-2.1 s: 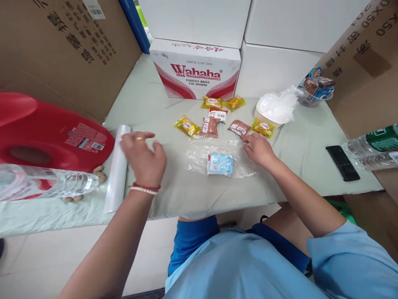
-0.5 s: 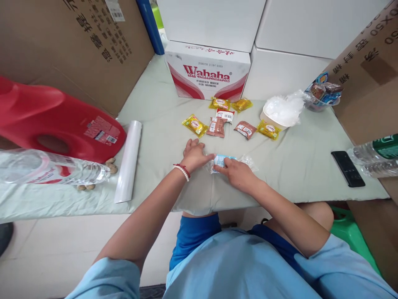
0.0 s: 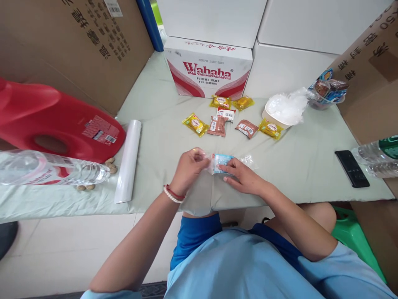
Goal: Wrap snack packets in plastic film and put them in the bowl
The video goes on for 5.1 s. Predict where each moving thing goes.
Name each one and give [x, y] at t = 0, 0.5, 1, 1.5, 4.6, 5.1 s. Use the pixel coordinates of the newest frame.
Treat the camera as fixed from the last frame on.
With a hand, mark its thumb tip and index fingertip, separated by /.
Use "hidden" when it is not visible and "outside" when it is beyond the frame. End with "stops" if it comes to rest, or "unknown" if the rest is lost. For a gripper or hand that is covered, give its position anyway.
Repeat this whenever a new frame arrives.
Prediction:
left hand: [212, 160]/[208, 161] [229, 170]/[232, 167] [227, 178]/[230, 175] [221, 164]/[220, 161] unknown
right hand: [224, 179]/[217, 169] [247, 158]/[249, 153] [225, 156]/[226, 158] [225, 159]/[224, 163] [282, 109]/[281, 104] [294, 95]/[292, 96]

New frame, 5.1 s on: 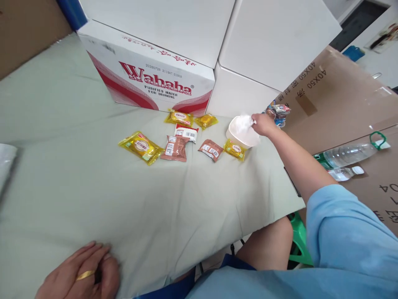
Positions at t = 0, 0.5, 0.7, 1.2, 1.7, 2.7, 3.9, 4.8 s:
clear plastic film sheet: [244, 125] [250, 129] [243, 145] [207, 170] [211, 176] [256, 174] [199, 179] [203, 180]
right hand: [254, 120]/[252, 121] [260, 120]/[268, 121] [252, 137]/[258, 140] [229, 164]/[232, 164] [223, 176]/[224, 177] [265, 189]/[259, 185] [204, 179]/[204, 173] [212, 169]/[211, 168]

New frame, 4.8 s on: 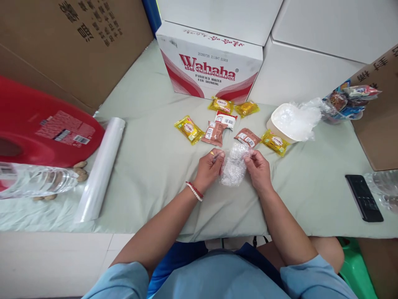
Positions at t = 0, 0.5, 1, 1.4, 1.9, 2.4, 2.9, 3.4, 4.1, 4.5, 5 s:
clear plastic film sheet: [234, 165] [233, 163] [228, 160] [225, 157] [223, 159] [223, 159] [220, 160] [224, 160] [225, 170] [232, 172] [228, 167]
left hand: [226, 152]/[223, 162] [221, 149]/[218, 156] [210, 145]/[210, 157] [207, 142]/[209, 154] [206, 141]/[208, 153] [204, 141]/[208, 155] [204, 141]/[208, 154] [204, 139]/[207, 153] [211, 146]/[221, 150] [211, 143]/[219, 147] [211, 142]/[218, 147]
right hand: [244, 156]/[243, 155] [246, 153]/[249, 154] [250, 153]/[251, 156] [233, 161]/[236, 167] [236, 165]/[238, 169] [233, 167]/[238, 170] [225, 178]/[232, 168] [246, 176]/[244, 175] [247, 163]/[248, 155] [248, 166]/[252, 164] [261, 165]/[257, 163]

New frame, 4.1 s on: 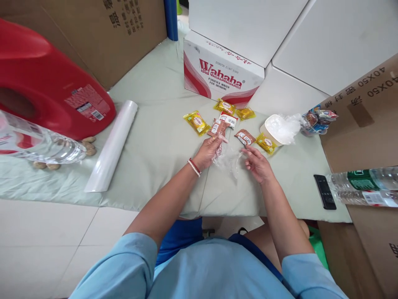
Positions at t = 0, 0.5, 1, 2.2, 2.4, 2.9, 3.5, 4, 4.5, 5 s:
clear plastic film sheet: [228, 159] [233, 161] [231, 157] [230, 156] [229, 156] [232, 156] [231, 154] [237, 154] [231, 157] [235, 157]
left hand: [222, 135]/[226, 142] [221, 134]/[224, 140] [221, 133]/[223, 140] [219, 132]/[220, 137] [218, 130]/[219, 136] [221, 133]/[220, 140] [220, 132]/[222, 137] [220, 132]/[220, 139] [222, 133]/[221, 142] [220, 130]/[218, 138]
right hand: [246, 154]/[246, 149] [247, 157]/[249, 157] [258, 156]/[252, 156] unknown

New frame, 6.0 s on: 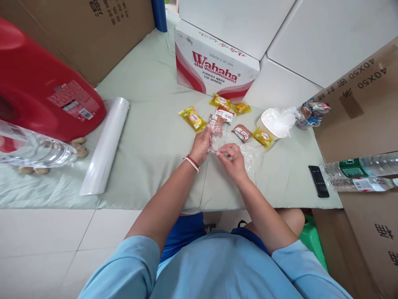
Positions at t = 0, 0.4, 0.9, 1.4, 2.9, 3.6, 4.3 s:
clear plastic film sheet: [238, 153] [243, 156] [220, 162] [224, 158] [213, 172] [217, 165] [213, 164]
left hand: [210, 121]/[216, 135] [240, 152]/[236, 142] [194, 168]/[193, 158] [220, 173]/[214, 152] [222, 194]/[222, 174] unknown
right hand: [216, 153]/[217, 153] [262, 136]/[264, 143] [234, 141]/[236, 144] [225, 138]/[227, 140] [229, 166]/[234, 163] [247, 153]/[252, 153] [226, 181]/[222, 172]

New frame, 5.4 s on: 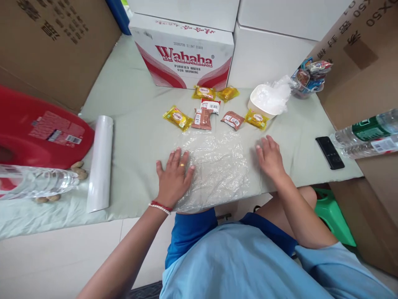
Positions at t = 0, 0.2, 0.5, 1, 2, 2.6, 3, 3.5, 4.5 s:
brown snack packet: [201, 119] [201, 119] [201, 119] [200, 118] [211, 160] stops
brown snack packet: [233, 120] [233, 120] [233, 120] [233, 120] [233, 120] hidden hidden hidden [226, 155]
white and red snack packet: [210, 105] [210, 105] [210, 105] [210, 105] [210, 105] [206, 105] [219, 116] [208, 113] [208, 113]
right hand: [255, 147]/[257, 138] [232, 171]/[230, 155] [252, 175]/[248, 163] [199, 118]/[207, 110] [213, 165]/[204, 156] [213, 116]/[210, 101] [226, 123]/[222, 113] unknown

